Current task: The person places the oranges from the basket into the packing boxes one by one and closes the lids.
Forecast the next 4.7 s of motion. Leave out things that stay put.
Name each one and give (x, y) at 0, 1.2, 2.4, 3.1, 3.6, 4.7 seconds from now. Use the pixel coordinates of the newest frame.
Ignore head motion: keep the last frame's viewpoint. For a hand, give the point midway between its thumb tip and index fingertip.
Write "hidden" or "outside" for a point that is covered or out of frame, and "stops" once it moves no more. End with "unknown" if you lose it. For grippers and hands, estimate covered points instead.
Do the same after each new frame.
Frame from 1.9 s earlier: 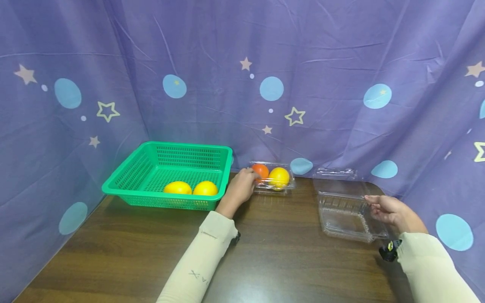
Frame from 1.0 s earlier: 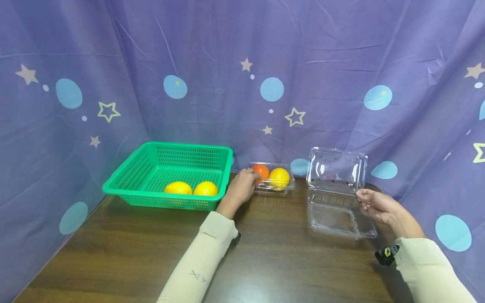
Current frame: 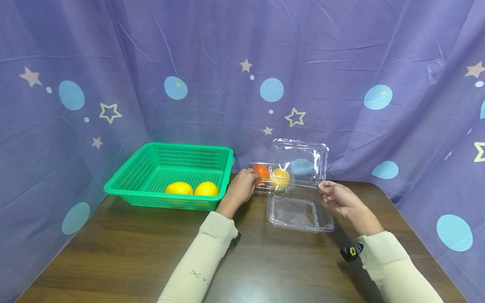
clear plastic clamshell box: (299, 189) (275, 193) (268, 199) (267, 199) (267, 199) (273, 200)
yellow orange: (206, 191) (206, 191) (206, 191) (210, 190) (210, 187) (211, 167)
left hand: (253, 181) (220, 169) (209, 185) (209, 190) (210, 188) (211, 167)
right hand: (313, 187) (291, 190) (284, 194) (283, 195) (282, 195) (289, 197)

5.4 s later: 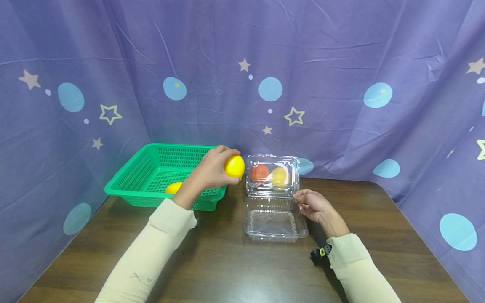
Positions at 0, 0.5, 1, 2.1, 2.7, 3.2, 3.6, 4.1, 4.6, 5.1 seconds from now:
yellow orange: (234, 167) (254, 181) (265, 197) (268, 211) stops
yellow orange: (175, 189) (175, 189) (175, 189) (175, 189) (175, 189) (175, 189) (175, 189) (175, 189) (175, 189) (186, 189)
left hand: (234, 167) (255, 183) (263, 197) (266, 213) (267, 212) (260, 203) (240, 186) (209, 175) (189, 185) (183, 191)

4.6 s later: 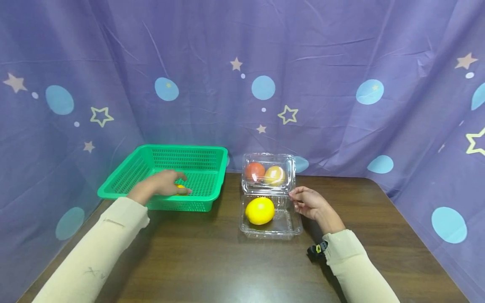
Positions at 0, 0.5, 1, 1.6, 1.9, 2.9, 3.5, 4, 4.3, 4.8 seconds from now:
yellow orange: (179, 189) (179, 190) (179, 186) (197, 165) (213, 164) (275, 195) (289, 212) (287, 211) (284, 214) (284, 215)
left hand: (184, 186) (178, 192) (180, 188) (198, 168) (214, 166) (276, 197) (290, 215) (290, 215) (286, 216) (285, 217)

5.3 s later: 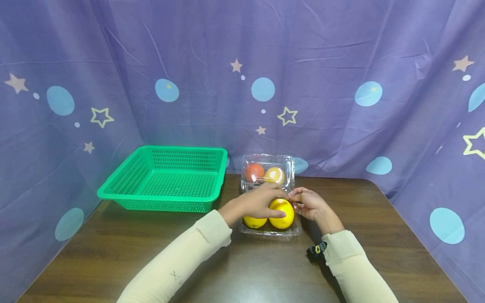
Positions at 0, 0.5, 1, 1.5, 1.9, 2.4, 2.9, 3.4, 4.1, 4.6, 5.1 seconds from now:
clear plastic clamshell box: (269, 196) (269, 197) (269, 197) (269, 197) (269, 197) (270, 197) (270, 197) (269, 198) (270, 202) (270, 208) (270, 214)
left hand: (281, 207) (261, 176) (242, 159) (240, 157) (240, 157) (240, 159) (239, 161) (239, 163) (240, 171) (238, 186) (237, 206)
right hand: (284, 195) (284, 195) (284, 195) (284, 195) (284, 196) (285, 194) (290, 183) (291, 167) (294, 179) (296, 195) (296, 212)

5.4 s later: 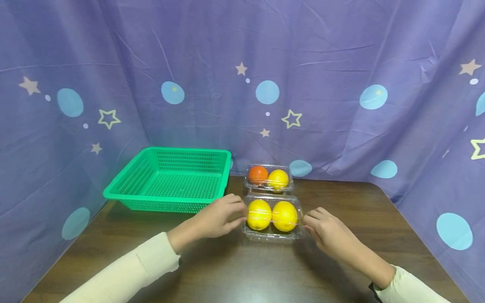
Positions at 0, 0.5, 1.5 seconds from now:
left hand: (240, 219) (239, 229) (238, 227)

